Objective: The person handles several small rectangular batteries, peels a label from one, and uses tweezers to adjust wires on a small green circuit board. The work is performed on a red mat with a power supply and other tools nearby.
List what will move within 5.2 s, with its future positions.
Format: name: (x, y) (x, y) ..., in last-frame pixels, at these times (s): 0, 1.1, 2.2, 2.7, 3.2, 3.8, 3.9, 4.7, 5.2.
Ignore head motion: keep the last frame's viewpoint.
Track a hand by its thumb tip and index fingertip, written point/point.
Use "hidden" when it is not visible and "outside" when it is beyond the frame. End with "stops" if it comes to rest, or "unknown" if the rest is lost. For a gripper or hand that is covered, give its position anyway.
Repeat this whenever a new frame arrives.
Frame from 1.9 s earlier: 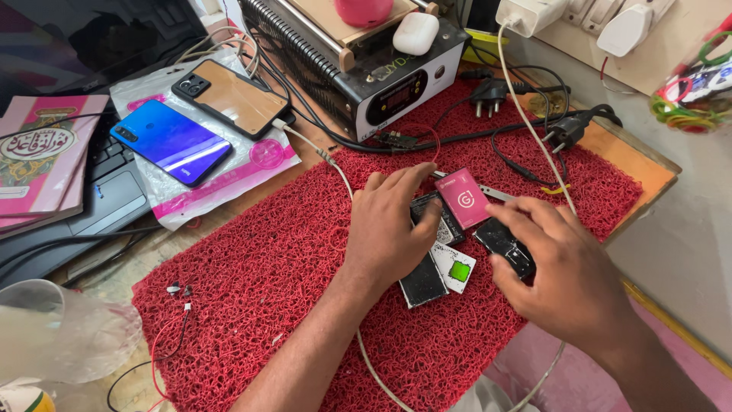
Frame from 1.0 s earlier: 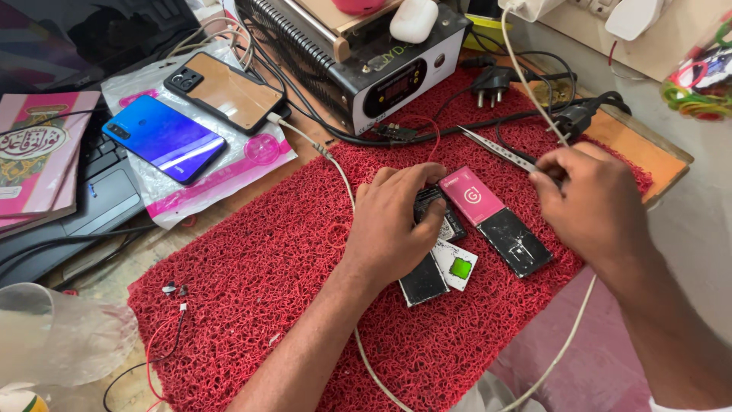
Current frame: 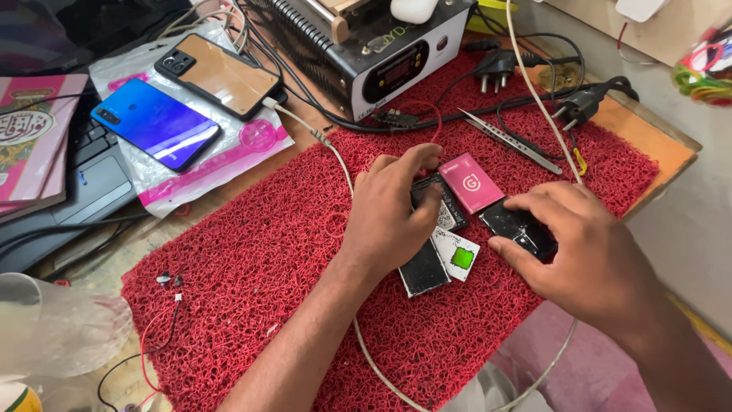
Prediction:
small green circuit board with red wires: (397, 119) (397, 119) (397, 119) (397, 119) (397, 119) (433, 187) (440, 200) (485, 234) (469, 224)
white battery with green sticker: (455, 254) (489, 272) hidden hidden hidden (489, 264) stops
black battery with white edges: (422, 269) (422, 269) (451, 279) (455, 281) stops
left hand: (434, 193)/(435, 150) (423, 178)/(429, 172) (421, 175)/(427, 172) (423, 172)/(425, 165) (445, 196)/(433, 164) (431, 167)/(434, 136) (446, 188)/(465, 178) (468, 256)/(487, 190) (466, 244)/(476, 202)
right hand: (496, 244)/(511, 205) (482, 308)/(500, 262) (473, 317)/(452, 278) (455, 320)/(455, 274) (446, 315)/(452, 276) (461, 301)/(457, 257) (504, 247)/(509, 199) (507, 227)/(512, 210) (497, 226)/(495, 210)

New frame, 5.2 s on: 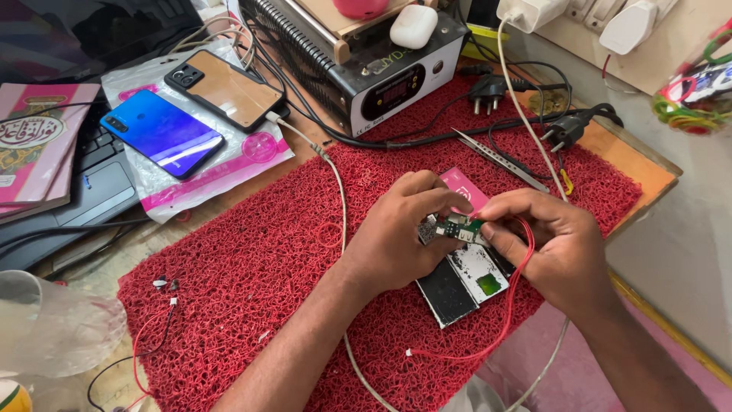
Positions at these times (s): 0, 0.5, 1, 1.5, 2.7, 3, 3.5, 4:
metal tweezers: (501, 160) (501, 160) (495, 164) (503, 165) (565, 217) (564, 267) (547, 235) (544, 239)
small green circuit board with red wires: (460, 230) (469, 219) (456, 208) stops
left hand: (457, 249)/(467, 208) (466, 238)/(464, 210) (461, 228)/(462, 193) (458, 224)/(462, 189) (458, 229)/(462, 191) stops
right hand: (487, 233)/(485, 217) (509, 216)/(515, 191) (510, 195)/(514, 175) (517, 191)/(525, 185) (524, 215)/(524, 199) (508, 242)/(516, 232) (508, 228)/(507, 216) (503, 229)/(504, 216)

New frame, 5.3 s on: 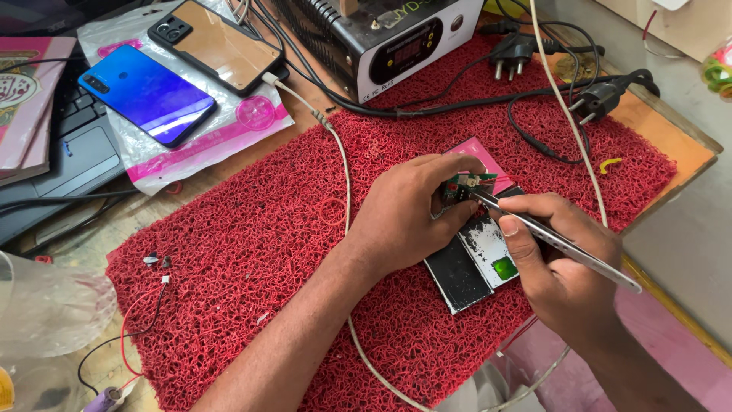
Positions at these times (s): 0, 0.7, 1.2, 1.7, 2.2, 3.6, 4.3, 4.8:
metal tweezers: (555, 239) (554, 239) (553, 241) (551, 242) (547, 243) (539, 248) (536, 252) (534, 253)

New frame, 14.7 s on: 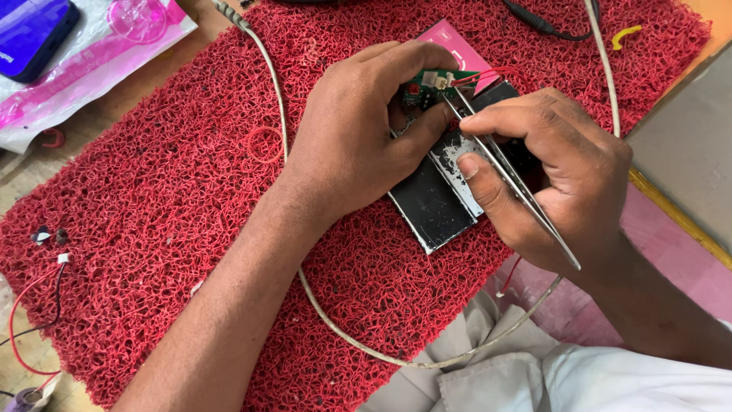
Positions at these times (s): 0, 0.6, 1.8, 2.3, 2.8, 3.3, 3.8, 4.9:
left hand: (442, 117)/(448, 62) (441, 116)/(446, 64) (438, 116)/(448, 66) (438, 116)/(443, 70) (440, 116)/(444, 61) (443, 114)/(446, 56) (445, 114)/(446, 59) (446, 91)/(448, 54)

